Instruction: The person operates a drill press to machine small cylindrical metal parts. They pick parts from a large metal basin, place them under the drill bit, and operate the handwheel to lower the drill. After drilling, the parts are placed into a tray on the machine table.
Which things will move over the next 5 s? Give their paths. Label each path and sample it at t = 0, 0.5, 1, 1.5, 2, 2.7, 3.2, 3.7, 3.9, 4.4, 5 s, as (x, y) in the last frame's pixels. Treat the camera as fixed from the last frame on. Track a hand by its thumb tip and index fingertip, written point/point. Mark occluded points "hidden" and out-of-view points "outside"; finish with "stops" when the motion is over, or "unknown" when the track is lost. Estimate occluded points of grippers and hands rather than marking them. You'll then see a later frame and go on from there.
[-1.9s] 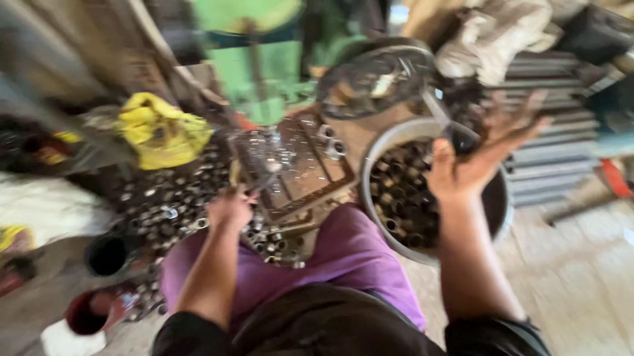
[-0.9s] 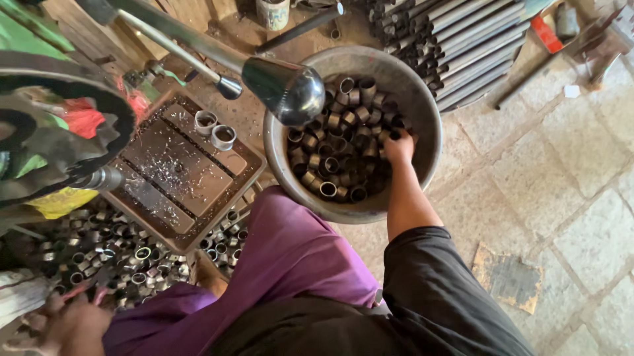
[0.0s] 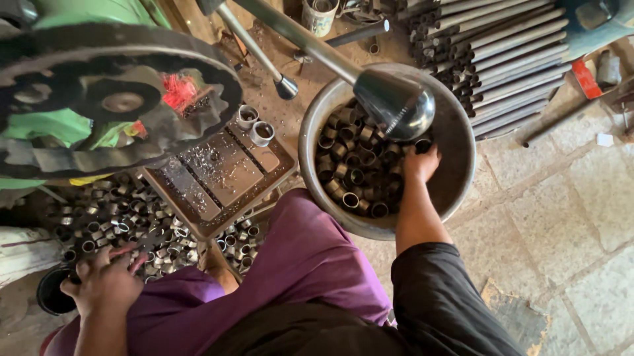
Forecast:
red-handled pliers: (139, 251) (196, 243) (209, 257) (173, 226) (178, 209) (175, 207) (176, 205) (175, 213) stops
drill press feed lever with black knobs: (312, 47) (312, 47) (312, 47) (312, 47) (337, 88) (318, 90) (304, 89) (306, 87) (307, 85) (310, 83) (328, 62)
short metal sleeve: (422, 146) (281, 190) (231, 231) (186, 204) (188, 185) stops
left hand: (134, 275)/(131, 253) (186, 266)/(188, 261) (190, 293)/(206, 275) (166, 241)/(156, 232) (170, 220)/(162, 208) (173, 218)/(159, 207) (173, 218)/(159, 211) (172, 222)/(160, 216) stops
right hand: (410, 141)/(437, 136) (294, 201)/(285, 176) (253, 240)/(230, 214) (256, 227)/(258, 229) (298, 117)/(310, 94) (300, 121)/(296, 116) (281, 119)/(289, 127) (286, 124)/(299, 139) (286, 120)/(296, 133) (283, 116)/(292, 131) (293, 87)/(292, 105)

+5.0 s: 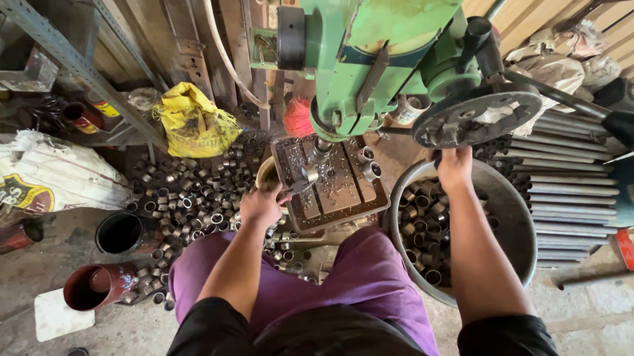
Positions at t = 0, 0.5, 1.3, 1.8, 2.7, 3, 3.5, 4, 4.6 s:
red-handled pliers: (293, 189) (293, 191) (289, 191) (291, 189) (281, 186) (275, 188) (222, 218) (259, 206) (327, 221)
drill press feed lever with black knobs: (466, 129) (487, 66) (481, 134) (478, 142) (522, 152) (511, 136) (552, 121) stops
short metal sleeve: (310, 174) (309, 176) (306, 176) (308, 176) (302, 170) (294, 176) hidden hidden hidden
short metal sleeve: hidden hidden hidden hidden hidden hidden (485, 239) (470, 234) (354, 207)
left hand: (288, 197)/(279, 190) (286, 198)/(278, 188) (286, 198)/(275, 186) (285, 196)/(277, 182) (269, 198)/(274, 185) (257, 210)/(255, 187) (225, 230)/(212, 214) (248, 230)/(246, 217) (301, 245)/(318, 233)
right hand: (451, 134)/(437, 146) (505, 30)/outside (470, 168)/(465, 156) (466, 164)/(462, 158) (469, 175)/(575, 171) (455, 206)/(504, 191) (493, 229)/(492, 224) (466, 226)/(473, 225) (364, 218)/(372, 207)

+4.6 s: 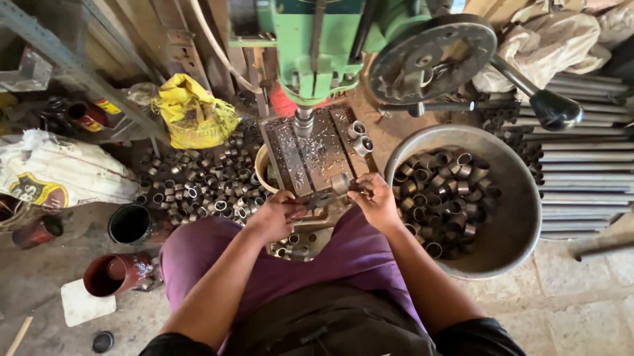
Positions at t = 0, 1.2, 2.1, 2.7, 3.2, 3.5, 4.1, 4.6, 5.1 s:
red-handled pliers: (315, 200) (312, 201) (284, 170) (285, 169) (282, 167) (284, 166) (284, 167) stops
drill press feed lever with black knobs: (511, 73) (511, 73) (478, 96) (471, 109) (447, 104) (447, 104) (446, 104) (444, 104) (454, 88)
short metal sleeve: (341, 184) (343, 187) (300, 155) stops
left hand: (290, 224)/(306, 212) (286, 217)/(293, 202) (281, 179)/(271, 168) (280, 177)/(271, 167) (279, 176)/(271, 164) (279, 175)/(271, 164) (280, 177)/(273, 164) (280, 178)/(272, 168) (278, 184)/(272, 173)
right hand: (352, 194)/(359, 182) (342, 191)/(348, 178) (466, 114)/(471, 105) (456, 118)/(452, 121) (437, 112)/(441, 105) (438, 109)/(441, 102) (436, 112)/(439, 111) (434, 111)/(437, 105) (423, 99)/(426, 93)

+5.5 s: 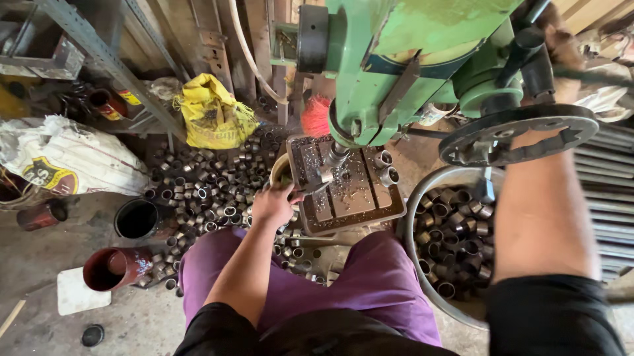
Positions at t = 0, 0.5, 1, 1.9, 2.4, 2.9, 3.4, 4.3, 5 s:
red-handled pliers: (308, 189) (308, 189) (306, 186) (300, 185) (274, 194) (259, 200) (330, 223) (339, 225) (307, 188)
drill press feed lever with black knobs: (530, 79) (517, 159) (505, 152) (523, 154) (558, 130) (558, 130) (558, 130) (558, 130) (556, 151)
short metal sleeve: (326, 175) (326, 177) (325, 172) (317, 168) (292, 176) hidden hidden hidden hidden
short metal sleeve: hidden hidden hidden hidden hidden (499, 219) (415, 215) (365, 218) (325, 175)
left hand: (301, 195)/(294, 189) (301, 195)/(293, 186) (301, 193)/(290, 186) (289, 190)/(285, 183) (260, 214)/(263, 191) (248, 227)/(250, 206) (310, 234)/(320, 226) (320, 236)/(329, 234) (303, 196)/(296, 184)
right hand: (545, 39)/(536, 10) (493, 180)/(487, 165) (498, 171)/(493, 168) (520, 190)/(632, 192) (489, 238)/(493, 235) (489, 213)/(494, 210) (427, 219)/(433, 207) (369, 230)/(373, 205) (595, 146)/(620, 128)

